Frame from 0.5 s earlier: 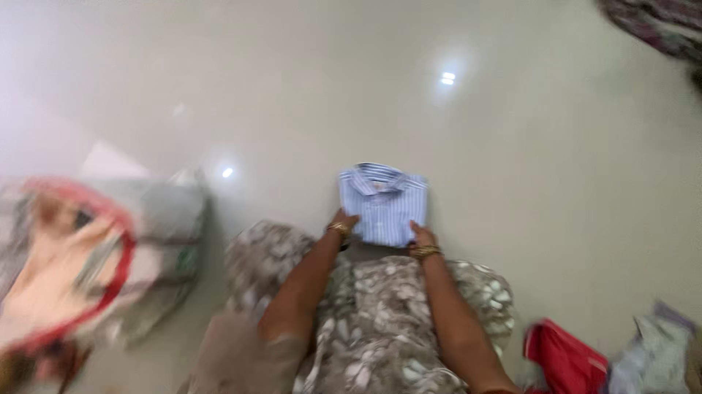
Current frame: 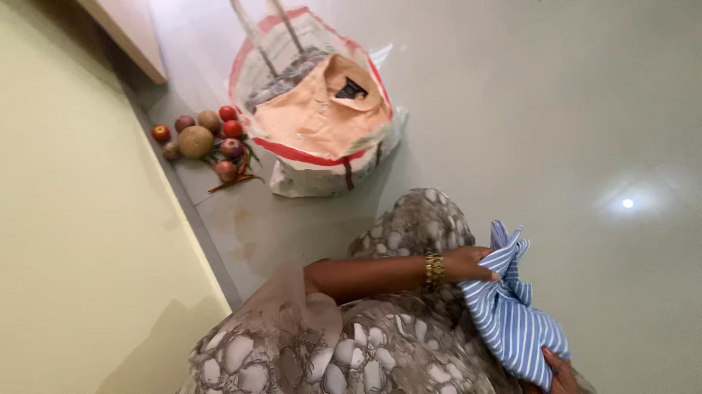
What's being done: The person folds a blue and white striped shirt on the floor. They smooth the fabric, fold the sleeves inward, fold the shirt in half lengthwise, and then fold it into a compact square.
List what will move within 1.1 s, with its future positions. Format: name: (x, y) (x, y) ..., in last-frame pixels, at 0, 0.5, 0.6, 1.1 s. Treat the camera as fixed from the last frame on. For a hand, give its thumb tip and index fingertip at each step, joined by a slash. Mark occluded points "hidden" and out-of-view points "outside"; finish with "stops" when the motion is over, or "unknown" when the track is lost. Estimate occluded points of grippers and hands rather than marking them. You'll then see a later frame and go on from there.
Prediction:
blue and white striped shirt: (516, 312) (397, 157) (359, 135) (387, 107)
left hand: (498, 278)/(500, 263) (327, 106)/(352, 68) (283, 52)/(311, 8) (307, 29)/outside
right hand: (560, 332)/(559, 317) (472, 227)/(467, 215) (427, 194)/(423, 169) (454, 195)/(441, 178)

